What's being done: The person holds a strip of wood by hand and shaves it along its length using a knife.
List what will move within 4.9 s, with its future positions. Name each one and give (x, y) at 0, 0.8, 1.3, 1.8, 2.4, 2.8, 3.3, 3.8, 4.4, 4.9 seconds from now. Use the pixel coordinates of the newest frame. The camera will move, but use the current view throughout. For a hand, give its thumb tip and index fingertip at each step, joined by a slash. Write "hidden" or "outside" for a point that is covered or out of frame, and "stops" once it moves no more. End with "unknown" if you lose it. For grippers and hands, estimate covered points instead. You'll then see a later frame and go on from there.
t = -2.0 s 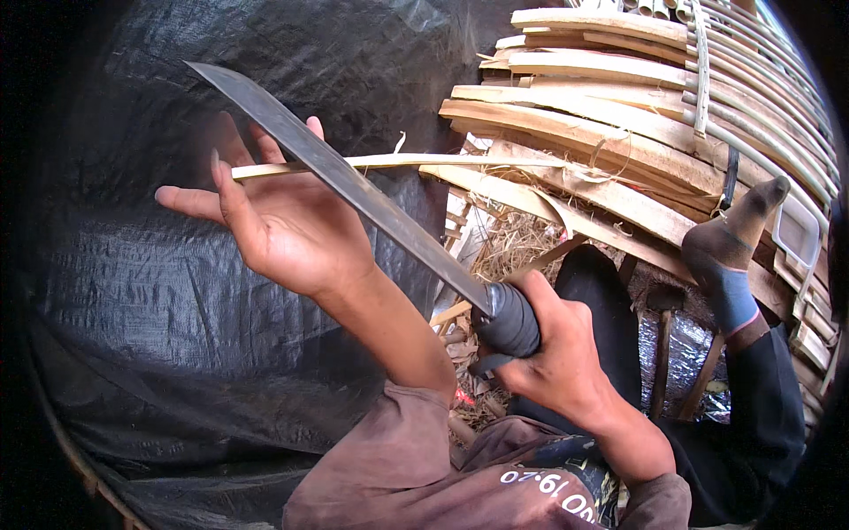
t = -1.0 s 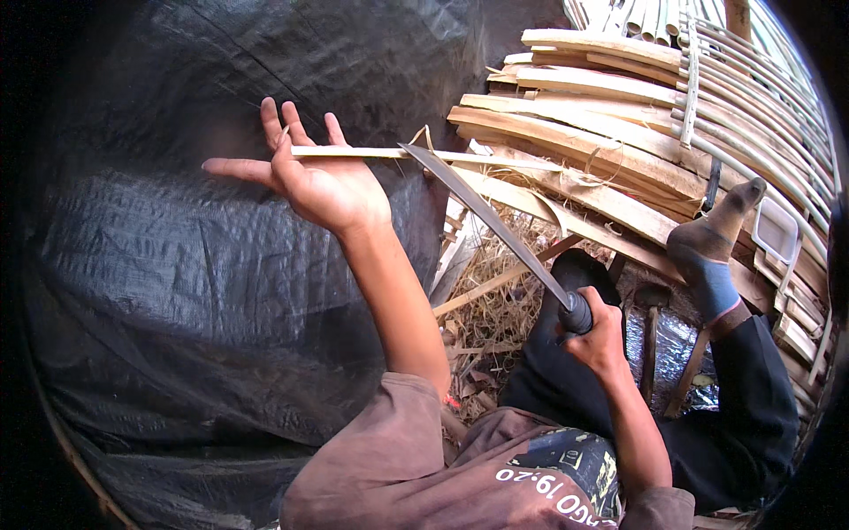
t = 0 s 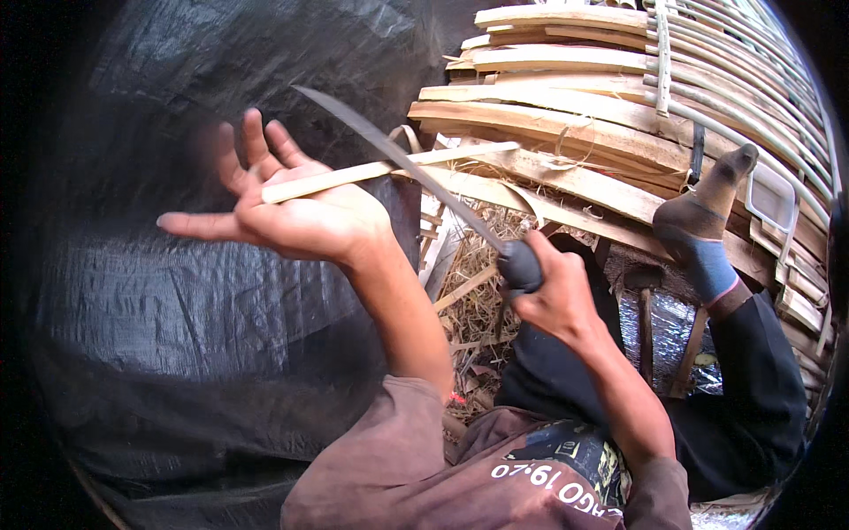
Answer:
long knife with black wrapped handle: (427, 182) (417, 197) (386, 165) (422, 172) (410, 166) (445, 153) (460, 163) (395, 166) (484, 154) (494, 155)
thin pale strip of wood: (394, 164) (383, 151) (382, 139) (381, 145) (380, 141) (379, 138) (376, 133) (382, 132) (383, 136) (370, 140)
left hand: (245, 171)/(175, 220) (170, 171)/(213, 97) (214, 111)/(205, 91) (197, 117)/(196, 96) (204, 110)/(212, 89) (196, 99)/(206, 73) (207, 90)/(216, 68) (210, 93)/(212, 72) (201, 101)/(209, 83) (219, 109)/(214, 89)
right hand: (514, 287)/(523, 255) (500, 308)/(516, 265) (482, 274)/(495, 229) (506, 263)/(509, 228) (493, 257)/(499, 223) (518, 240)/(521, 217) (534, 255)/(538, 229) (492, 259)/(495, 219) (530, 233)/(536, 209) (540, 232)/(550, 212)

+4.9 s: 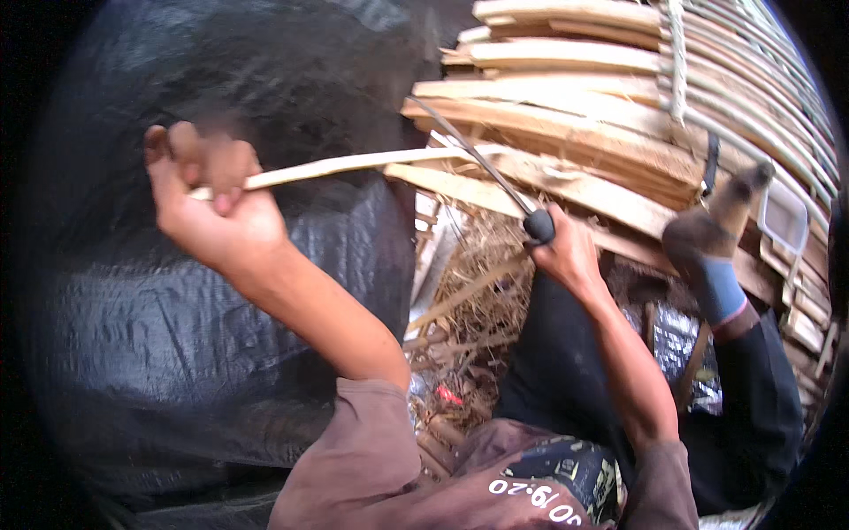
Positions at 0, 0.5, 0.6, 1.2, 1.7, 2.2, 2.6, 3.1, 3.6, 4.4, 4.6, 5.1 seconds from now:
long knife with black wrapped handle: (483, 162) (491, 173) (472, 178) (420, 199) (443, 191) (473, 185) (518, 184) (484, 173) (523, 175) (387, 206) (436, 192) (437, 183)
thin pale strip of wood: (338, 164) (345, 161) (339, 162) (339, 155) (343, 156) (348, 144) (351, 152) (377, 168) (372, 158) (358, 177) stops
left hand: (168, 146)/(160, 124) (162, 149)/(165, 134) (152, 155)/(157, 137) (147, 140)/(148, 122) (152, 143)/(157, 143) (149, 119)/(157, 119) (148, 141)/(158, 115) (159, 217)/(140, 226) (166, 195)/(136, 196) (152, 210)/(139, 231) (155, 203)/(142, 223) (163, 206)/(150, 231)
right hand: (533, 243)/(544, 222) (545, 251)/(553, 229) (530, 264)/(539, 238) (511, 286)/(518, 252) (516, 280)/(525, 250) (526, 283)/(537, 254) (547, 257)/(561, 236) (531, 260)/(542, 238) (556, 250)/(564, 234) (483, 304)/(493, 267) (503, 298)/(513, 269) (502, 285)/(512, 254)

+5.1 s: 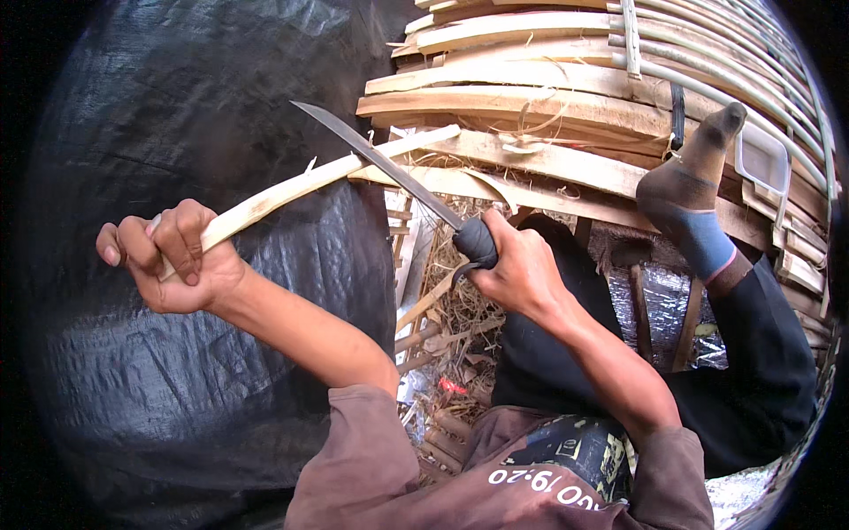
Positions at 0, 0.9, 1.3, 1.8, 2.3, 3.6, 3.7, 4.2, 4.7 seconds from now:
long knife with black wrapped handle: (398, 175) (367, 193) (407, 191) (412, 169) (413, 158) (444, 148) (419, 154) (433, 160) (432, 155)
left hand: (126, 243)/(117, 269) (103, 249)/(93, 266) (112, 236)/(102, 267) (120, 257)/(114, 288) (106, 220)/(104, 250) (100, 241)/(105, 271) (101, 231)/(100, 268) (108, 235)/(107, 267) (110, 222)/(105, 256)
right hand: (480, 269)/(486, 236) (482, 275)/(483, 238) (498, 292)/(502, 255) (485, 258)/(494, 226) (482, 247)/(491, 217) (480, 238)/(480, 218) (471, 248)/(478, 217) (485, 237)/(498, 216) (492, 239)/(500, 213)

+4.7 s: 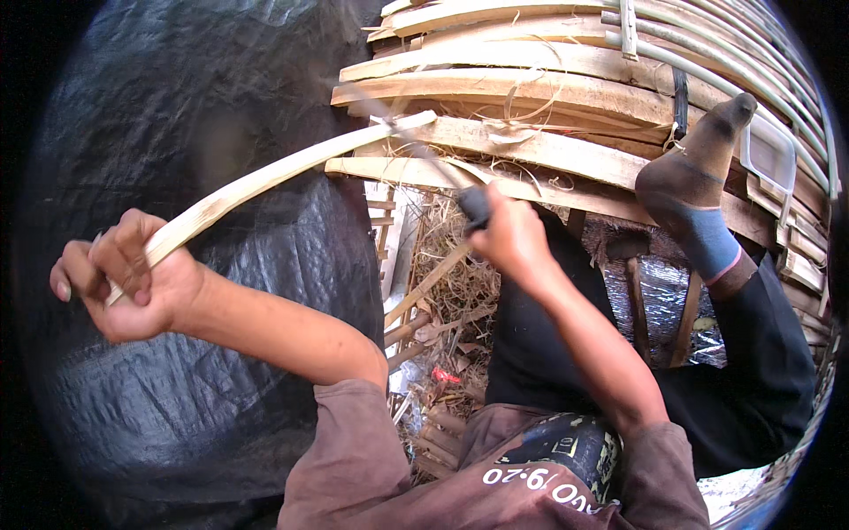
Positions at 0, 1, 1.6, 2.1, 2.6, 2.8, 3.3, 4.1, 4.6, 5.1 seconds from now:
long knife with black wrapped handle: (414, 146) (404, 148) (436, 144) (448, 154) (379, 175) (447, 148) (446, 151) (455, 150) (461, 157) (454, 169)
thin pale strip of wood: (265, 178) (267, 163) (270, 154) (267, 165) (269, 166) (269, 167) (270, 162) (271, 159) (270, 163) (264, 164)
left hand: (75, 264)/(75, 303) (71, 240)/(69, 275) (69, 227)/(68, 270) (72, 244)/(76, 284) (74, 249)/(76, 287) (77, 257)/(83, 295) (74, 245)/(77, 282) (73, 241)/(77, 276) (69, 243)/(74, 287) (57, 233)/(64, 274)
right hand: (481, 234)/(489, 206) (460, 245)/(475, 218) (470, 234)/(485, 212) (498, 239)/(509, 216) (466, 268)/(473, 230) (493, 235)/(509, 212) (489, 247)/(502, 218) (496, 237)/(512, 218) (507, 241)/(520, 218) (495, 262)/(509, 240)

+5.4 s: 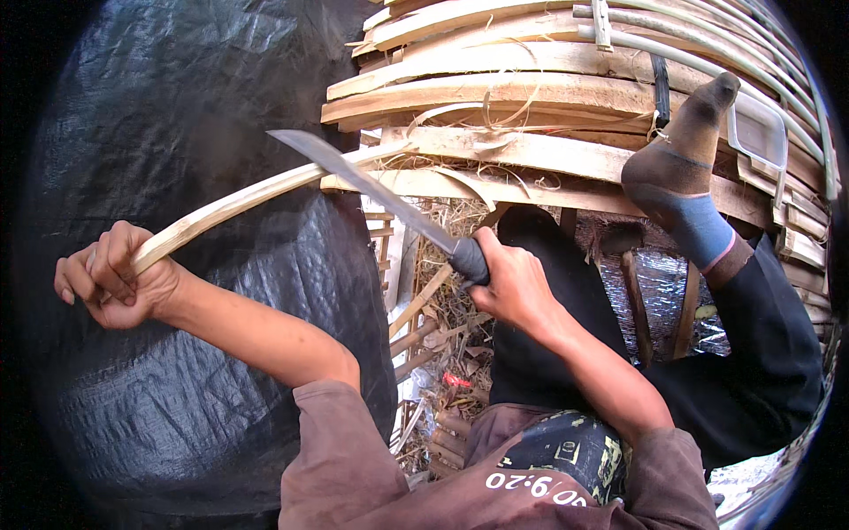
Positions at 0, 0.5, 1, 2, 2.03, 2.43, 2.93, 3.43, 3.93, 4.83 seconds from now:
long knife with black wrapped handle: (385, 197) (397, 183) (384, 177) (371, 183) (394, 172) (413, 172) (383, 179) (397, 174) (444, 185) (450, 172)
left hand: (67, 277)/(78, 307) (76, 289)/(91, 316) (78, 323)/(86, 324) (79, 341)/(89, 336) (80, 335)/(88, 331) (85, 335)/(89, 333) (76, 304)/(85, 321) (62, 254)/(66, 282) (78, 253)/(80, 262) (86, 273)/(91, 292)
right hand: (479, 280)/(482, 247) (467, 272)/(476, 240) (472, 258)/(475, 231) (471, 259)/(472, 227) (482, 251)/(485, 221) (488, 246)/(492, 220) (472, 262)/(481, 235) (474, 258)/(481, 230) (493, 259)/(502, 238) (496, 243)/(504, 221)

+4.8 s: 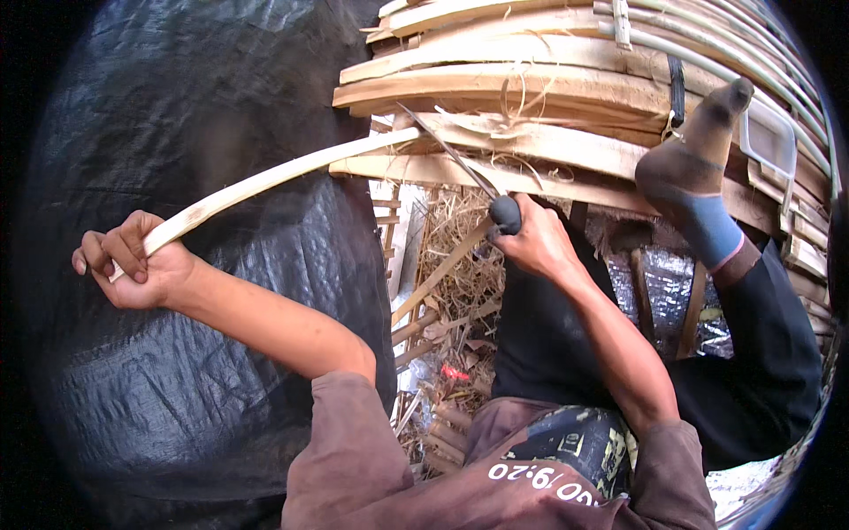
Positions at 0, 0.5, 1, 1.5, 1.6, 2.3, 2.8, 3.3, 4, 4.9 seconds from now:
long knife with black wrapped handle: (459, 160) (425, 180) (469, 164) (422, 179) (392, 194) (456, 168) (390, 181) (370, 182) (350, 190) (453, 150)
thin pale strip of wood: (263, 180) (266, 187) (269, 177) (267, 184) (265, 187) (265, 188) (254, 200) (255, 201) (253, 201) (268, 194)
left hand: (83, 253)/(88, 272) (90, 262)/(94, 276) (106, 243)/(93, 254) (88, 254)/(92, 267) (87, 259)/(91, 272) (91, 265)/(95, 277) (83, 300)/(97, 320) (89, 322)/(99, 334) (84, 326)/(97, 339) (97, 337)/(102, 343)
right hand: (503, 234)/(512, 212) (500, 255)/(508, 232) (506, 242)/(519, 224) (488, 265)/(494, 239) (480, 272)/(484, 245) (508, 248)/(515, 226) (479, 274)/(489, 241) (469, 286)/(475, 247) (476, 260)/(473, 227) (514, 218)/(522, 198)

